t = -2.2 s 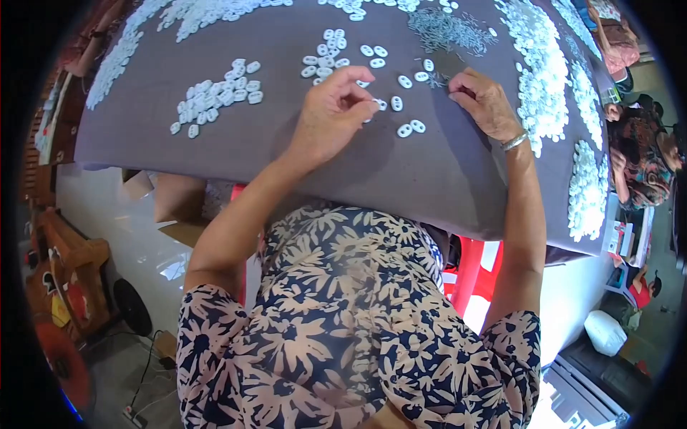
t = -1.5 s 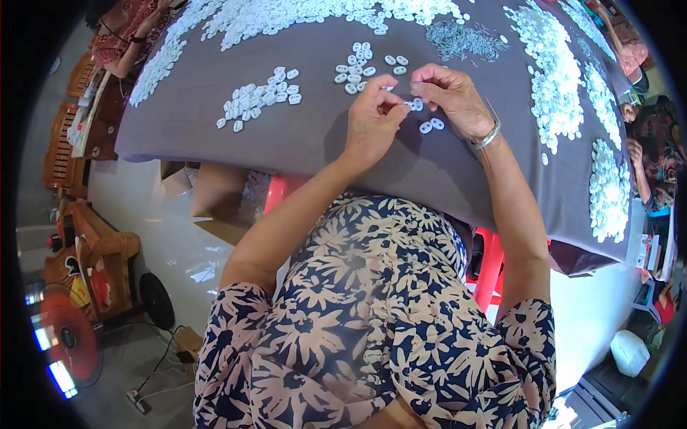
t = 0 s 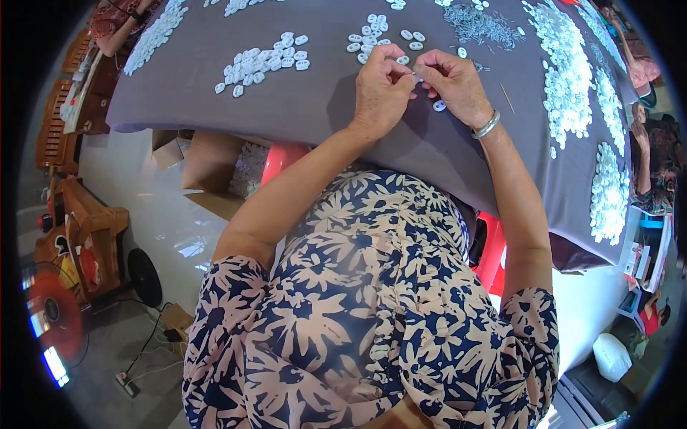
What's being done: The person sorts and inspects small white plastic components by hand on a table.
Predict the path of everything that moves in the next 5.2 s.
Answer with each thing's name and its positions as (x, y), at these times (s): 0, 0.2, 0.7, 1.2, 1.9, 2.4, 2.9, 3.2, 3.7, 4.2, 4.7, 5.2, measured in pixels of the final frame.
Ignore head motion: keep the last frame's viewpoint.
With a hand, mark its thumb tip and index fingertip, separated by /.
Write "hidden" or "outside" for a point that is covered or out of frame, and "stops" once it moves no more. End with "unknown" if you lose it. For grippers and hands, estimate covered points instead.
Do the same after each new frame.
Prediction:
white oval plastic piece: (462, 51) (462, 51) (462, 51) (462, 55) (441, 57) (429, 65) (426, 67) (426, 69) (419, 72) (420, 70) (419, 73) (415, 79)
right hand: (417, 67)/(413, 68) (418, 66)/(414, 67) (470, 39)/(463, 41) (462, 48)/(466, 46) (444, 52)/(441, 50) (431, 62)/(423, 59) (429, 62)/(422, 60) (428, 64)/(422, 61) (422, 71)/(418, 65) (421, 80)/(417, 66) (413, 83)/(410, 65) (404, 88)/(417, 78)

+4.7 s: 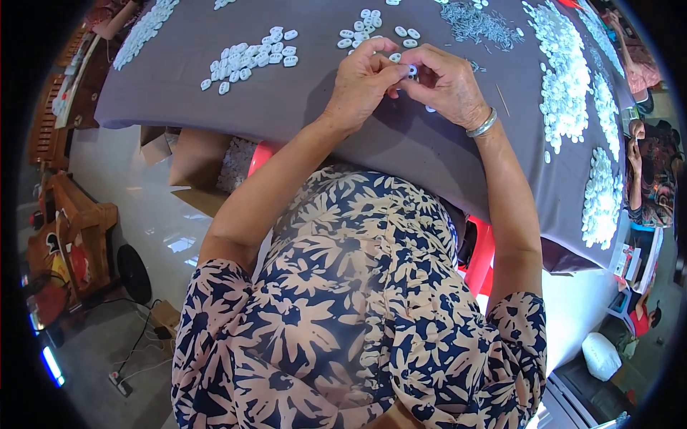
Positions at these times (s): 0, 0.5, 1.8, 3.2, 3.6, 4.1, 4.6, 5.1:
white oval plastic piece: hidden hidden (343, 39) (343, 39) (343, 34) (355, 56) (395, 59) (398, 65)
left hand: (406, 68)/(401, 51) (401, 70)/(409, 55) (298, 31)/(303, 26) (327, 38)/(337, 34) (330, 40)/(340, 35) (378, 54)/(377, 38) (395, 66)/(394, 44) (394, 67)/(397, 61)
right hand: (405, 81)/(402, 62) (396, 85)/(410, 76) (450, 45)/(451, 38) (425, 52)/(420, 48) (378, 25)/(375, 22) (402, 43)/(400, 40) (408, 63)/(401, 56) (407, 67)/(400, 68)

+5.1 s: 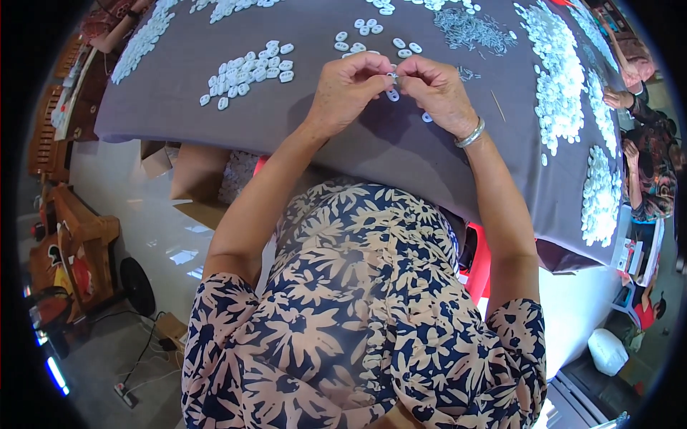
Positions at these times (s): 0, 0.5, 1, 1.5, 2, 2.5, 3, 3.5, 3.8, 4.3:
small metal pin: hidden hidden (420, 73) (403, 65) (397, 74) (397, 77) (393, 79) (399, 82) stops
left hand: (390, 78)/(392, 72) (381, 75)/(374, 56) (382, 78)/(375, 59) (396, 84)/(387, 64) (396, 85)/(387, 65) (395, 86)/(386, 64) (393, 85)/(382, 71) (396, 86)/(387, 72) stops
right hand: (402, 78)/(395, 79) (470, 48)/(467, 45) (426, 72)/(429, 66) (408, 67)/(406, 68) (404, 70)/(397, 69) (401, 73)/(399, 71) (397, 74)/(401, 73) (406, 59)/(401, 71) (445, 58)/(438, 56) (444, 112)/(444, 105)

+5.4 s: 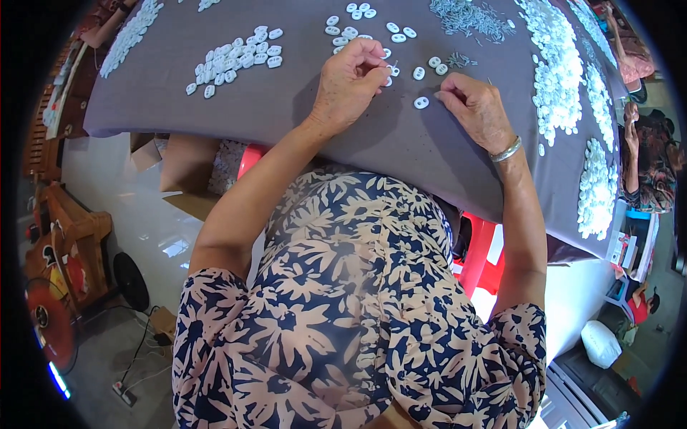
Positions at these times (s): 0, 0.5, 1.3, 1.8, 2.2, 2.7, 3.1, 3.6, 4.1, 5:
white oval plastic piece: (439, 95) (440, 75) (405, 58) (403, 61) (400, 62) (396, 63) (399, 66) (397, 73) (394, 74) (392, 81)
right hand: (446, 95)/(448, 91) (442, 76)/(441, 67) (410, 53)/(401, 48) (408, 56)/(400, 52) (405, 59)/(398, 54) (397, 72)/(393, 59) (399, 74)/(393, 58) (395, 79)/(388, 60) (385, 83)/(402, 72) (379, 89)/(394, 84)

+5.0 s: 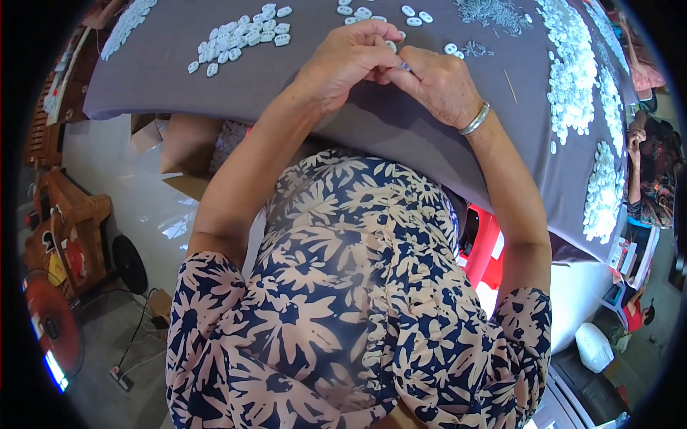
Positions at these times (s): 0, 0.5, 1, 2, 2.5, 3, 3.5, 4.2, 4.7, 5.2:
white oval plastic piece: hidden (433, 60) (415, 64) (414, 60) (414, 60) (414, 60) (414, 60) (414, 60) hidden hidden
handful of white oval plastic pieces: hidden hidden hidden outside outside outside outside (419, 11) (406, 49) (405, 52)
left hand: (399, 58)/(403, 44) (273, 13)/(275, 7) (304, 9)/(305, 5) (336, 29)/(343, 10) (335, 39)/(342, 19) (337, 48)/(342, 27) (343, 47)/(346, 27) (343, 40)/(346, 24) stops
right hand: (390, 73)/(406, 69) (466, 41)/(466, 29) (424, 65)/(421, 54) (417, 11)/(418, 6) outside outside outside (405, 14)/(405, 4) (391, 47)/(390, 28) (461, 1)/outside

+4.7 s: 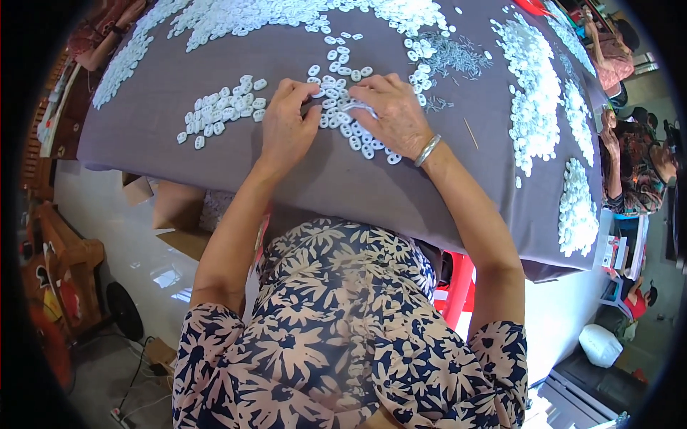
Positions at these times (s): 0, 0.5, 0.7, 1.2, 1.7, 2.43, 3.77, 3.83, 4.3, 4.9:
left hand: (314, 107)/(317, 92) (312, 109)/(315, 93) (310, 109)/(314, 93) (314, 110)/(318, 95) (313, 112)/(319, 96) (315, 110)/(318, 95) (314, 108)/(317, 94) (313, 108)/(316, 93) (313, 108)/(316, 93) (329, 99)/(332, 82)
right hand: (358, 112)/(356, 94) (421, 54)/(423, 39) (431, 54)/(428, 36) (411, 52)/(406, 40) (411, 33)/(408, 29) (424, 51)/(424, 47) (428, 75)/(429, 70) (429, 81)/(430, 76) (404, 71)/(402, 65) (419, 79)/(420, 74)

